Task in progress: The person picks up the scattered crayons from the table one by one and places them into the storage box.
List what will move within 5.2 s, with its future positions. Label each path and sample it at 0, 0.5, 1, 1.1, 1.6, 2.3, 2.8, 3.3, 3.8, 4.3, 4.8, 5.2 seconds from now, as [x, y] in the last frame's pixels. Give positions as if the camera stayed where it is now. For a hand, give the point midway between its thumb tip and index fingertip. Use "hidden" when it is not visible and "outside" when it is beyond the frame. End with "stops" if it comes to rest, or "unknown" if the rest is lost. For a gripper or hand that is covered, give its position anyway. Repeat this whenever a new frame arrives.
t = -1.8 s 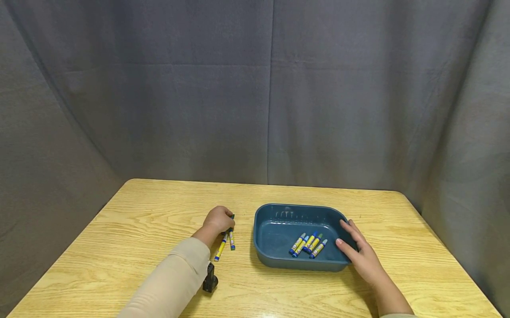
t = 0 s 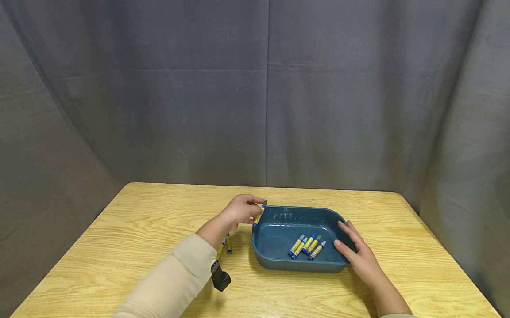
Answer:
black crayon with yellow wrapper: [259, 215] [280, 224] [289, 243] [289, 245] [289, 249] stops
white crayon with yellow wrapper: [222, 249] [222, 249] [222, 249] [222, 249] [222, 249] [222, 249] [222, 249] [222, 249] [221, 250] [219, 247] [232, 231] [259, 219]
left hand: [264, 204] [283, 215] [293, 233] [293, 235] [293, 237] [283, 220] [245, 217] [227, 230] [227, 241] [223, 240] [237, 223] [262, 212]

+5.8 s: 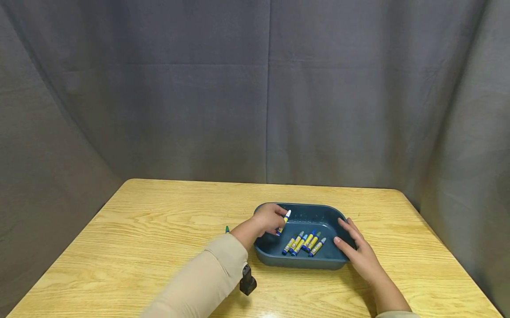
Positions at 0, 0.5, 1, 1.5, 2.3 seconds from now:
white crayon with yellow wrapper: [284, 223] [289, 236] stops
left hand: [284, 217] [290, 230] [291, 231] [291, 229] [266, 207]

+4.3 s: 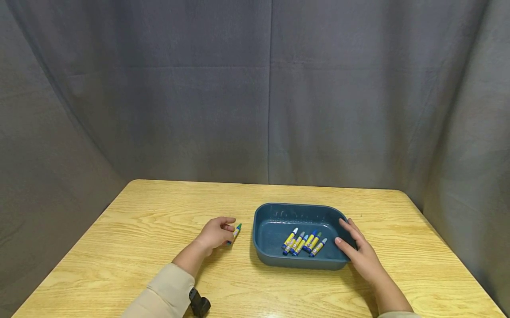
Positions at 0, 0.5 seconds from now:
green crayon with yellow wrapper: [235, 234] [252, 219]
left hand: [237, 225] [253, 211]

